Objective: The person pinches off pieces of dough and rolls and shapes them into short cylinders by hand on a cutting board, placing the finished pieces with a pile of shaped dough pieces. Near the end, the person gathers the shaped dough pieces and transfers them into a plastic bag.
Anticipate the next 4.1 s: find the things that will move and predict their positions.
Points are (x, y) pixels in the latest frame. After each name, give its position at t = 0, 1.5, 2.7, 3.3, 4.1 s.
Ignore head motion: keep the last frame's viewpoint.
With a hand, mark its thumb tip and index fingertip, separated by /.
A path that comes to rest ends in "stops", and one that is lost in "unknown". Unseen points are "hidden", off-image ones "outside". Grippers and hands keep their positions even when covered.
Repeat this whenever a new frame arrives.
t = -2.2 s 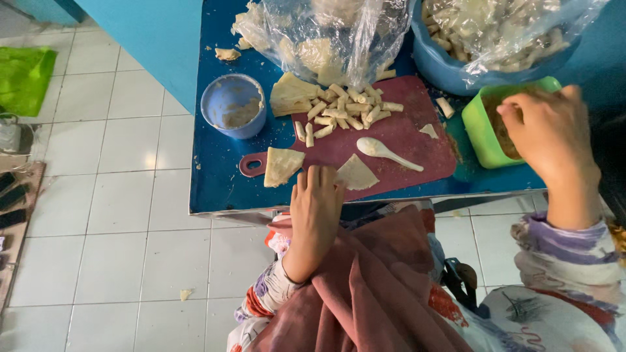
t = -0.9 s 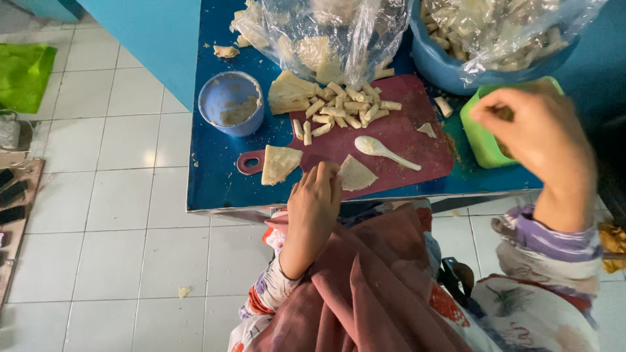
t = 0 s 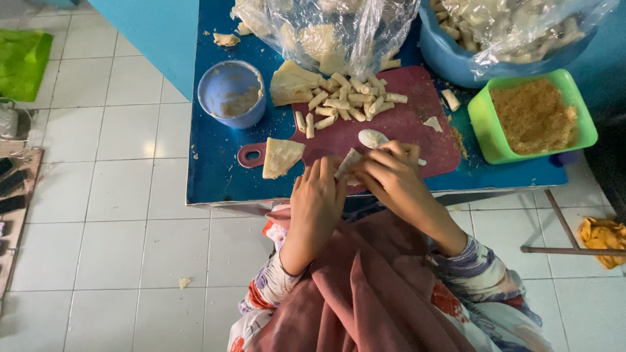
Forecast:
thin dough wrapper: (350, 168) (354, 165) (355, 162) (352, 157) (348, 150)
left hand: (344, 176)/(337, 164) (356, 181)/(347, 169) (349, 172)/(348, 165) (346, 171)/(348, 164) (290, 161)/(293, 135)
right hand: (356, 178)/(355, 170) (365, 181)/(358, 172) (362, 181)/(357, 166) (364, 171)/(365, 158) (360, 161)/(354, 140)

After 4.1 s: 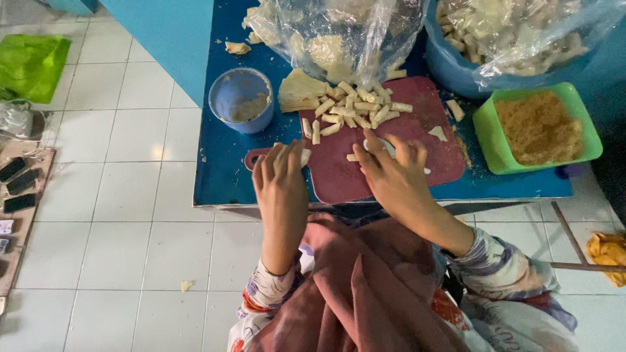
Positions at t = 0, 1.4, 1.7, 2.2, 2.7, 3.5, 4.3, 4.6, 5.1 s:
thin dough wrapper: hidden (239, 154) (267, 164) (344, 168) (364, 174) stops
left hand: (295, 167)/(299, 141) (219, 149)/(220, 148) (252, 153)/(256, 151) (333, 179)/(333, 161) (322, 189)/(328, 173) (350, 175)/(345, 171) (352, 175)/(346, 171) (351, 174)/(344, 172) (346, 176)/(341, 175)
right hand: (364, 168)/(359, 147) (314, 176)/(299, 158) (313, 171)/(298, 153) (351, 167)/(347, 159) (389, 173)/(379, 169) (395, 159)/(389, 147) (387, 161)/(385, 148) (409, 158)/(402, 148) (521, 137)/(548, 150)

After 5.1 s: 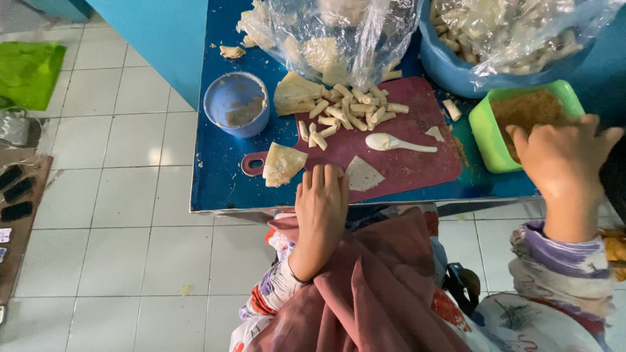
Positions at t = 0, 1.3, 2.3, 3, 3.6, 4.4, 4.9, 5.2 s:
left hand: (344, 178)/(339, 177) (340, 178)/(336, 172) (348, 181)/(338, 172) (345, 180)/(340, 170) (355, 183)/(347, 171) (358, 182)/(354, 168) stops
right hand: (518, 134)/(545, 148) (372, 168)/(375, 164) (363, 181)/(367, 171) (360, 180)/(360, 172) (379, 180)/(383, 173) (376, 171)/(380, 160) (372, 178)/(378, 172) (370, 175)/(373, 167)

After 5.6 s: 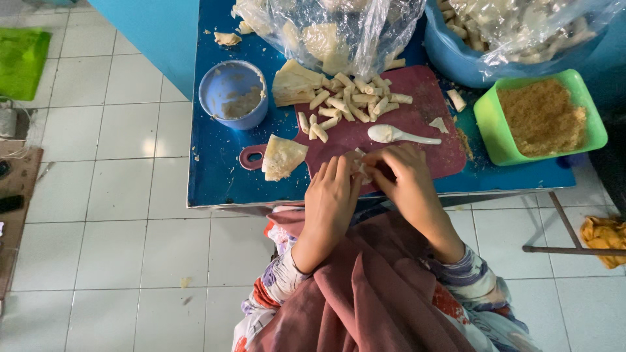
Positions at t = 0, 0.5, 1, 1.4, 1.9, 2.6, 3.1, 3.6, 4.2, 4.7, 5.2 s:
thin dough wrapper: (359, 166) (359, 165) (360, 166) (358, 163) (358, 162) (360, 160) (358, 155) (355, 152) hidden hidden hidden
thin dough wrapper: hidden hidden hidden hidden hidden hidden hidden hidden hidden (290, 151) (318, 137)
left hand: (359, 176)/(348, 165) (358, 181)/(350, 165) (353, 180)/(352, 171) (358, 176)/(350, 165) (351, 170)/(351, 164) (350, 169)/(354, 151) (350, 166)/(351, 151) (344, 167)/(347, 138) (295, 158)/(289, 151) (281, 149)/(277, 149) (309, 150)/(309, 140)
right hand: (370, 172)/(369, 160) (367, 177)/(364, 164) (365, 188)/(364, 171) (366, 169)/(363, 162) (367, 172)/(364, 164) (366, 167)/(366, 156) (365, 171)/(363, 157) (367, 159)/(360, 147) (355, 101)/(352, 80) (322, 165)/(298, 152) (407, 141)/(403, 120)

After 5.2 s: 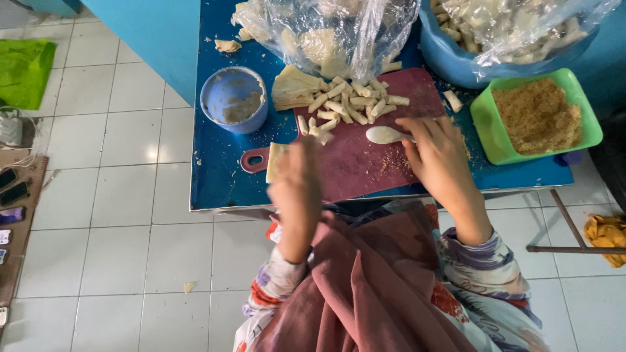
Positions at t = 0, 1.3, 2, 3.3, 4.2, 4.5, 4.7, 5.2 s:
white plastic spoon: (394, 136) (362, 149) (382, 133) stops
thin dough wrapper: (318, 140) (354, 165) (356, 163) (356, 163) (348, 162) (357, 163) stops
left hand: (309, 153)/(309, 142) (349, 187)/(349, 168) (348, 189)/(349, 167) (333, 176)/(326, 172) (349, 178)/(335, 162) (347, 170)/(335, 159) (347, 169)/(340, 159) (353, 170)/(352, 163)
right hand: (405, 142)/(401, 121) (376, 166)/(367, 154) (458, 138)/(460, 134) (424, 137)/(428, 134) (356, 172)/(351, 163) (375, 160)/(376, 155) (374, 169)/(379, 161) (367, 171)/(373, 160)

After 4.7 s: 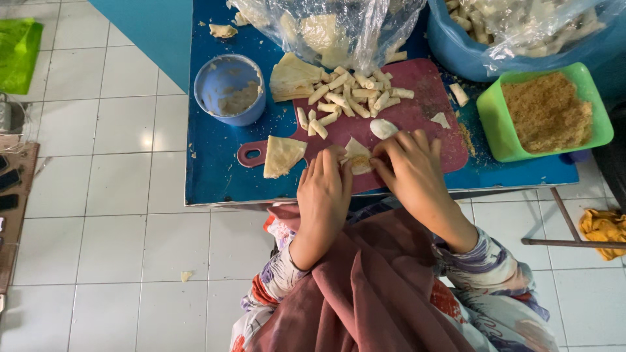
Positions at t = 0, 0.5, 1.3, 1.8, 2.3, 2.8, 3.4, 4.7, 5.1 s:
thin dough wrapper: (357, 157) (357, 156) (355, 158) (354, 151) (353, 149) (352, 149) (349, 149) (346, 132) hidden
left hand: (347, 163)/(339, 153) (353, 164)/(352, 157) (351, 177)/(346, 163) (349, 163)/(344, 159) (347, 157)/(345, 155) (351, 162)/(347, 153) (348, 156)/(344, 130) (296, 157)/(284, 148) (292, 157)/(281, 147)
right hand: (374, 163)/(379, 156) (367, 165)/(373, 154) (366, 170)/(361, 160) (359, 169)/(358, 157) (361, 158)/(362, 149) (359, 165)/(359, 155) (360, 157)/(357, 144) (353, 133)/(351, 125) (330, 148)/(318, 131)

